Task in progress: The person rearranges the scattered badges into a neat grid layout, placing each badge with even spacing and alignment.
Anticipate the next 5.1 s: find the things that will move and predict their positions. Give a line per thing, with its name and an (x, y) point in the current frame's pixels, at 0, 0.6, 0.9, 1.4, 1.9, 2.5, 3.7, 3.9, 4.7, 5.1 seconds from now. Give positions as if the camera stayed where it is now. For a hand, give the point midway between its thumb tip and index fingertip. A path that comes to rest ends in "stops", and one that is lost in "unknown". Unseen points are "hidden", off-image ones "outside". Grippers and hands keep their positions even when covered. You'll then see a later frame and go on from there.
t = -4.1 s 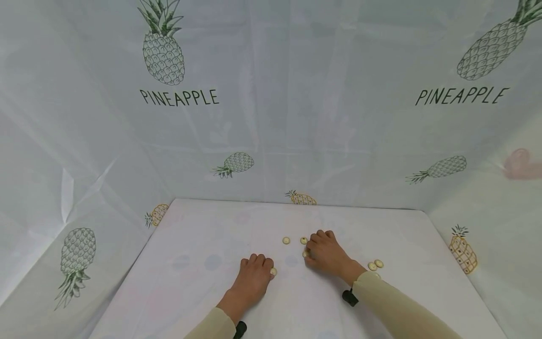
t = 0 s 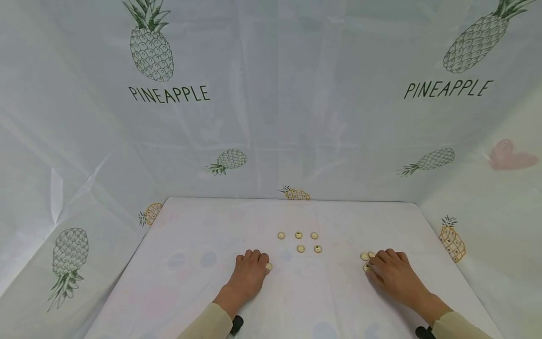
round gold badge: (367, 268) (366, 268) (366, 268) (355, 262) (337, 252) (317, 249) (284, 248) stops
right hand: (373, 273) (372, 274) (371, 273) (363, 265) (344, 256) (322, 251) (288, 251) stops

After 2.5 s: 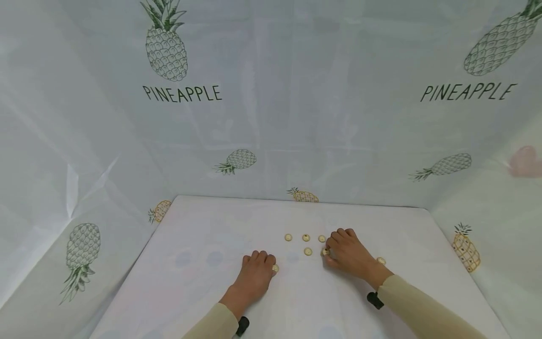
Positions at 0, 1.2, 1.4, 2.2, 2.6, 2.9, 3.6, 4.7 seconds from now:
round gold badge: (325, 252) (291, 251) stops
right hand: (331, 255) (296, 253) (294, 254) (293, 254) (292, 254) (293, 252) (324, 252) (386, 264)

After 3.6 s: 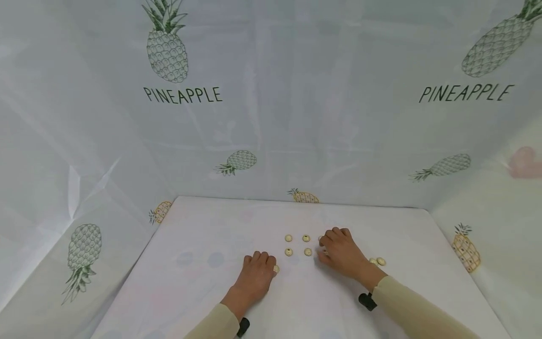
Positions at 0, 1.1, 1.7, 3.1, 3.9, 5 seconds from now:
round gold badge: (373, 262) (373, 262) (373, 262) (357, 262) (335, 266) (330, 268)
right hand: (324, 252) (386, 264) (380, 269) (365, 265) (341, 268) (335, 271)

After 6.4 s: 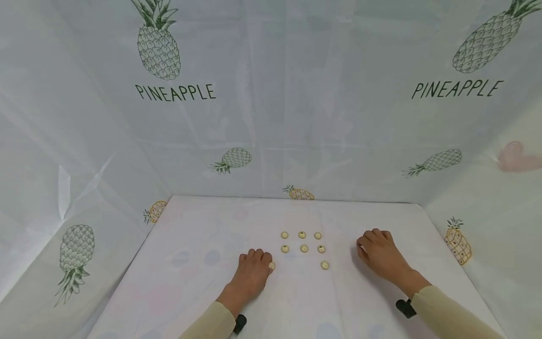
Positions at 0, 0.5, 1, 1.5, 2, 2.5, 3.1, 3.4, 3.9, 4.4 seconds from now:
round gold badge: (376, 256) (376, 256) (375, 255) (376, 256) (377, 255) (376, 254) (376, 255) (375, 255) (367, 253) (352, 257)
right hand: (365, 252) (384, 252) (382, 259) (381, 259) (385, 259) (385, 259) (383, 261) (382, 261) (375, 256) (360, 260)

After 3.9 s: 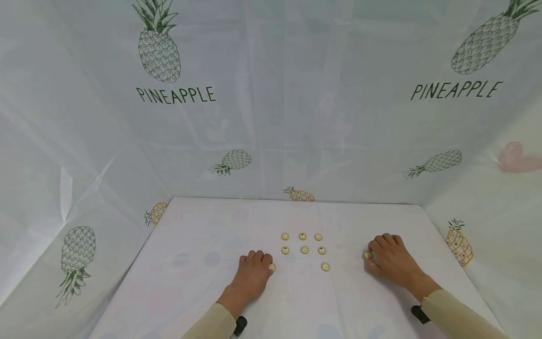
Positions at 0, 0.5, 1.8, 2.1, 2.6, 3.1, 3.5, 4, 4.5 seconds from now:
round gold badge: (368, 254) (353, 259) (316, 266) (309, 265) stops
round gold badge: (272, 267) (272, 268) (272, 267) (272, 268) (271, 268) (271, 267) (272, 268) (274, 268) (286, 267)
left hand: (272, 273) (272, 273) (272, 273) (272, 273) (271, 273) (272, 273) (272, 274) (273, 274) (284, 272)
right hand: (375, 258) (360, 262) (322, 268) (314, 267) stops

